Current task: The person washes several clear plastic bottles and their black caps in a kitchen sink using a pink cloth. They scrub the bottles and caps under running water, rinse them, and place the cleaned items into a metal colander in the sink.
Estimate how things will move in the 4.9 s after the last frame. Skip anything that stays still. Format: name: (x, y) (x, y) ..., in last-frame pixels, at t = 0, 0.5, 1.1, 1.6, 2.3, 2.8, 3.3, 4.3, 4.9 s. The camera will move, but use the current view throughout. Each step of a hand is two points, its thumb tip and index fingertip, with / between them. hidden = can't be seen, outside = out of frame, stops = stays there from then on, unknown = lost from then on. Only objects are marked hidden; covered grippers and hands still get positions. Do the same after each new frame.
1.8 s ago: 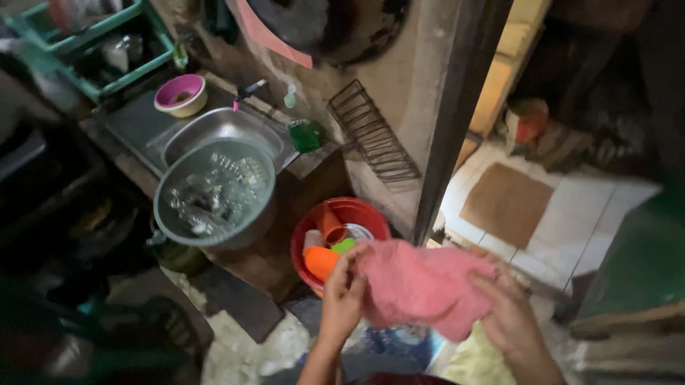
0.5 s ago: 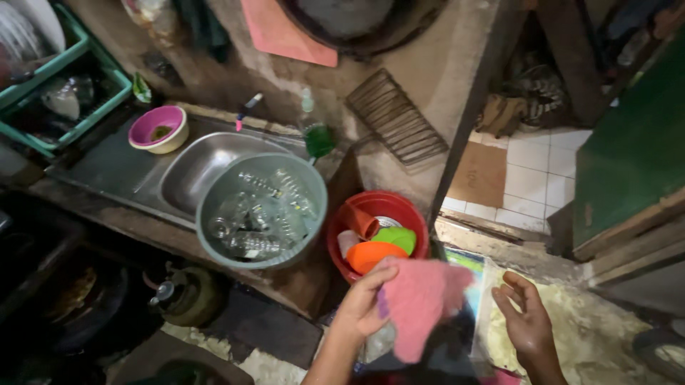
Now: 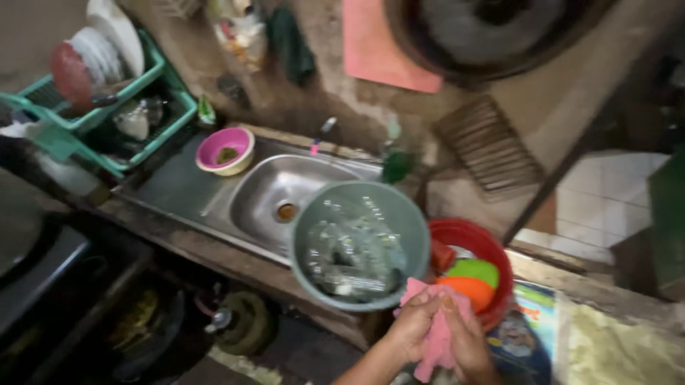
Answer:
pink and purple cloth: (437, 326) (350, 270) (359, 236) (365, 221) (372, 219) stops
large metal wok: (498, 24) (498, 24) (498, 24) (498, 24) (498, 24) (498, 24) outside (429, 73) (279, 144)
gray-green plastic basin: (360, 245) (360, 245) (356, 245) (353, 224) (364, 218) (351, 203) stops
left hand: (443, 296)/(449, 290) (345, 270)/(347, 256) (292, 228)/(288, 222) (304, 207)/(302, 201) (320, 197)/(318, 192) (365, 53)/(370, 53) outside (288, 33)/(330, 43) (195, 167)/(206, 140)
right hand: (449, 301)/(437, 290) (378, 249)/(379, 241) (370, 224)/(378, 220) (375, 223)/(385, 220) (467, 126)/(452, 129) (524, 99)/(502, 101) (557, 40)/(548, 49) (481, 134)/(480, 125) (336, 173)/(354, 154)

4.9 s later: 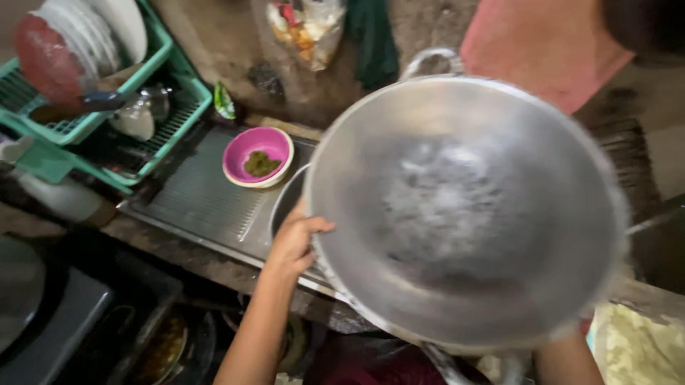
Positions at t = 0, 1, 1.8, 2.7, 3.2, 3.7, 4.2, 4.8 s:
pink and purple cloth: (494, 268) (494, 268) (494, 268) (488, 272) (517, 265) (481, 221) (486, 200) (513, 196)
large metal wok: (462, 212) (329, 226) (340, 220) stops
clear plastic bottle: hidden hidden hidden (437, 256) (440, 249) (456, 240) (461, 246) (464, 250)
left hand: (329, 227)/(328, 186) (263, 209)/(262, 207) (305, 235)/(304, 231) (454, 275)/(443, 239) (439, 250)/(429, 227) (452, 226)/(446, 214) (458, 228)/(459, 206) (459, 238)/(490, 234)
right hand: (523, 244)/(529, 216) (377, 269)/(372, 267) (374, 255)/(369, 260) (480, 285)/(507, 273) (531, 264)/(537, 255) (488, 216)/(491, 205) (495, 192)/(493, 191) (511, 191)/(513, 182)

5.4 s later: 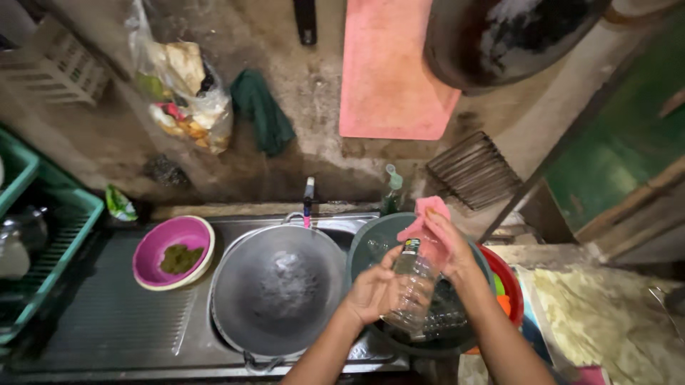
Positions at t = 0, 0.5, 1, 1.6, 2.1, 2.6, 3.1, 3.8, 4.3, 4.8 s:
pink and purple cloth: (428, 225) (371, 254) (371, 231) (370, 242) (338, 250) (342, 255) (333, 288) (365, 279) (388, 251) (382, 253)
clear plastic bottle: (411, 287) (353, 249) (351, 282) (338, 245) (320, 248) (315, 260) (292, 265) (295, 302) (298, 276) (291, 276)
left hand: (389, 271)/(408, 247) (354, 238)/(353, 232) (337, 254)/(366, 260) (348, 245)/(353, 235) (324, 228)/(343, 235) (319, 244)/(336, 248) (308, 268)/(303, 262) (303, 312)/(287, 311) (323, 287)/(314, 283) (353, 268)/(352, 263)
right hand: (427, 214)/(416, 221) (363, 262)/(364, 233) (369, 219)/(362, 209) (366, 223)/(360, 212) (328, 255)/(327, 233) (332, 247)/(331, 240) (320, 289)/(322, 281) (354, 274)/(359, 268) (381, 259)/(397, 227) (381, 256)/(385, 233)

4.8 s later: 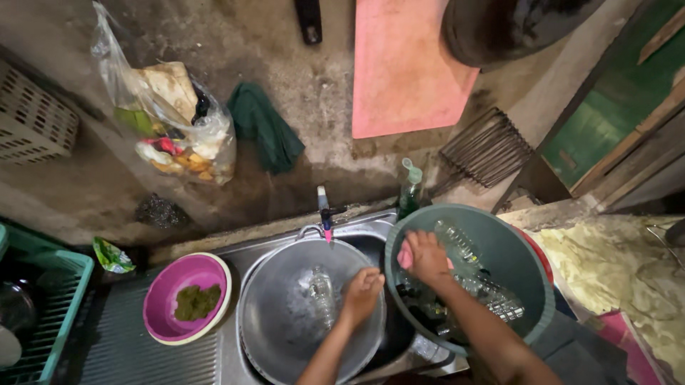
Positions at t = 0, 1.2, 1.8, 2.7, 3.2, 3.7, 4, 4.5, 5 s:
pink and purple cloth: (406, 255) (397, 261) (400, 229) (401, 241) (348, 261) (356, 266) (381, 235) (386, 232) (365, 253)
clear plastic bottle: hidden (383, 263) (394, 290) (387, 287) (363, 287) (350, 271) (370, 292) (372, 303) (360, 290)
left hand: (381, 278)/(377, 272) (374, 264)/(370, 245) (363, 278)/(393, 268) (386, 283)/(366, 251) (339, 273)/(359, 258) (328, 263)/(348, 254) (344, 266)/(374, 269) (354, 292)/(386, 277) (350, 269)/(348, 250)
right hand: (408, 258)/(407, 233) (397, 230)/(390, 218) (384, 229)/(380, 209) (390, 220)/(387, 221) (333, 282)/(334, 250) (341, 276)/(360, 232) (361, 228)/(360, 212) (373, 223)/(371, 213) (358, 248)/(359, 227)

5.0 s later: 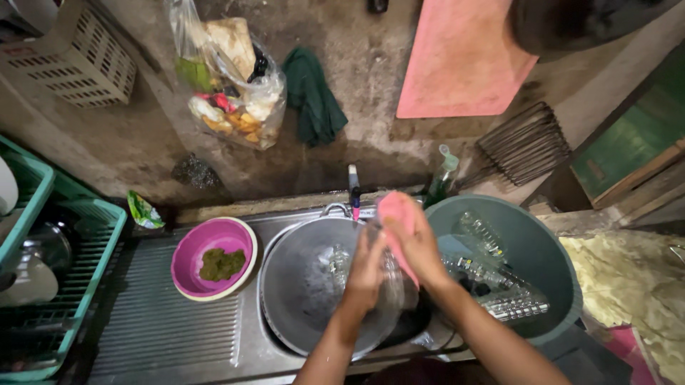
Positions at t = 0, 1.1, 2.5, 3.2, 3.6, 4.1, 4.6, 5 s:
pink and purple cloth: (397, 227) (382, 247) (374, 269) (383, 279) (383, 272) (415, 252) (452, 256) (489, 243)
clear plastic bottle: (387, 262) (365, 257) (350, 253) (354, 306) hidden hidden hidden (368, 283)
left hand: (382, 240)/(378, 223) (351, 230)/(367, 236) (347, 236)/(345, 229) (353, 284)/(330, 280) (364, 263)/(365, 261) (376, 244)/(377, 236) (431, 232)/(430, 224) (544, 255)/(554, 245)
right hand: (391, 220)/(394, 201) (380, 249)/(373, 234) (372, 242)/(355, 243) (386, 273)/(385, 267) (391, 260)/(389, 264) (453, 229)/(440, 235) (504, 221)/(498, 221) (522, 248)/(482, 245)

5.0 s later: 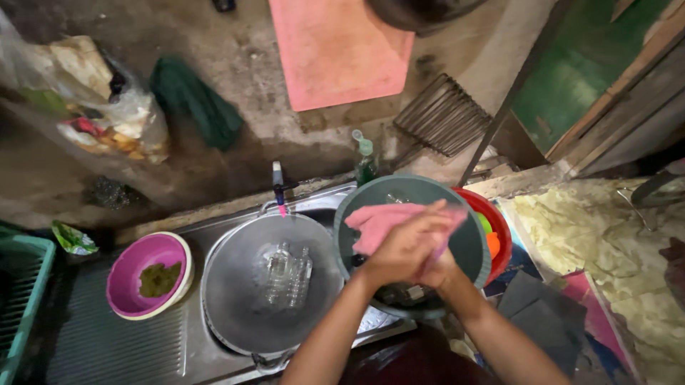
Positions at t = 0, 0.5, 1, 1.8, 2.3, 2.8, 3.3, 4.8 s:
pink and purple cloth: (394, 225) (471, 224) (469, 236) (405, 220) (398, 191) (405, 201) (387, 224) (402, 196)
clear plastic bottle: hidden hidden (390, 243) (382, 213) (396, 246) (393, 259) (371, 224) (393, 239)
left hand: (430, 233)/(439, 221) (385, 261)/(391, 241) (392, 260)/(385, 229) (379, 201)/(382, 190) (377, 208)/(404, 214) (382, 256)/(403, 220) (364, 222)/(364, 213) (411, 246)/(382, 206)
right hand: (433, 223)/(400, 225) (501, 206)/(471, 198) (485, 221)/(464, 215) (393, 216)/(390, 216) (396, 187)/(387, 187) (395, 191)/(390, 188) (389, 227)/(386, 187) (394, 183)/(405, 152)

